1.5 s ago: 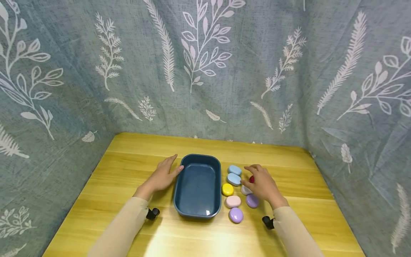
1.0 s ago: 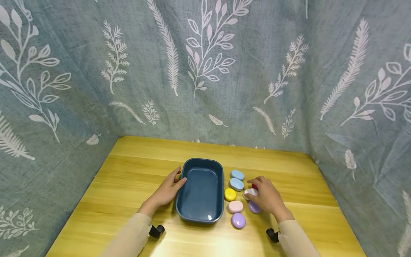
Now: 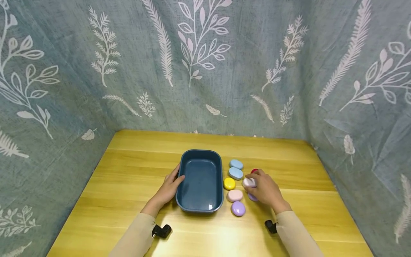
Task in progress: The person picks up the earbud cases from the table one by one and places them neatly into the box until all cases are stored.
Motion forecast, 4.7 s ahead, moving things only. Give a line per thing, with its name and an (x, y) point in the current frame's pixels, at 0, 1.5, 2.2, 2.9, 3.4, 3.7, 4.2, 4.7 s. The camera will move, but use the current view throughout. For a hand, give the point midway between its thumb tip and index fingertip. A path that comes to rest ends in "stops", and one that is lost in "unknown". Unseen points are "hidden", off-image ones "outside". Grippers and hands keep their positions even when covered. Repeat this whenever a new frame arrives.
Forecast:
white oval earbud case: (250, 183) (247, 178) (240, 174) (232, 171) (225, 174) (221, 175) (215, 178) (212, 182)
right hand: (249, 180) (246, 175) (240, 171) (232, 168) (226, 171) (222, 173) (215, 176) (212, 180)

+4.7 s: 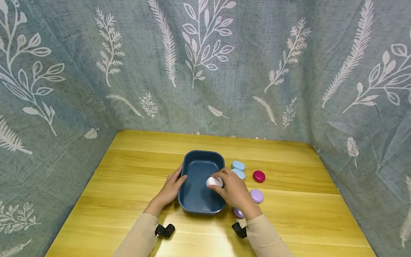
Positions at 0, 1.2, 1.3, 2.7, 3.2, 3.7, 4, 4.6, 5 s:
white oval earbud case: (215, 183) (210, 194) (210, 195) (209, 200) stops
right hand: (214, 181) (209, 192) (209, 193) (209, 199) (209, 198) (209, 195) (210, 192) (215, 189) (219, 185)

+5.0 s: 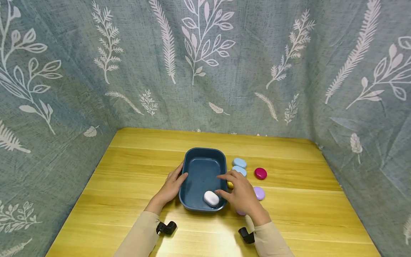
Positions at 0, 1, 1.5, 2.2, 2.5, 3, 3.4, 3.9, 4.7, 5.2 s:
pale pink oval earbud case: (240, 194) (240, 194) (240, 194) (240, 194) (239, 195) (239, 195) (239, 195) (239, 192) (238, 188) (237, 185)
right hand: (221, 183) (236, 184) (238, 188) (238, 191) (239, 192) (238, 192) (238, 191) (238, 187) (238, 183) (238, 181)

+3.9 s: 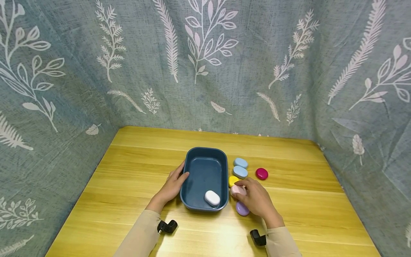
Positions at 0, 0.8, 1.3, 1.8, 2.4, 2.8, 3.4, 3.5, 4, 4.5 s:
pale pink oval earbud case: (238, 191) (238, 187) (237, 184) (237, 181) (234, 179) (231, 177) (227, 177) (225, 177) (222, 178) (220, 178)
right hand: (238, 187) (239, 182) (238, 180) (238, 177) (235, 175) (233, 174) (228, 174) (227, 174) (224, 175) (221, 175)

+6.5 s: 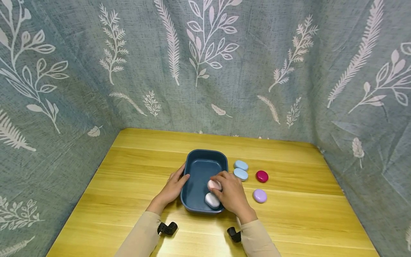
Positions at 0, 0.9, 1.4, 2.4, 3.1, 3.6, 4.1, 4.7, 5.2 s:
right hand: (215, 182) (213, 184) (212, 184) (212, 182) (212, 182) (211, 181) (213, 179) (218, 179) (223, 179)

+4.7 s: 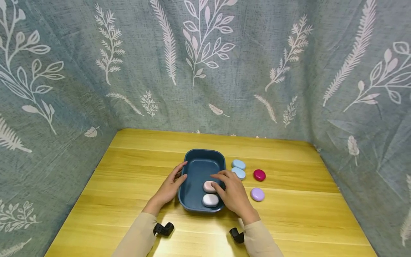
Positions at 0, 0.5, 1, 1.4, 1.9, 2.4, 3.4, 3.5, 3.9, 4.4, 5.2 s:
round purple earbud case: (258, 194) (258, 194) (258, 194) (258, 194) (258, 194) (258, 194) (258, 194) (257, 193) (257, 193) (255, 190) (247, 183)
right hand: (216, 178) (221, 179) (229, 179) (236, 180) (246, 181) (252, 184) (256, 190) (256, 190) (256, 189) (255, 186) (247, 179)

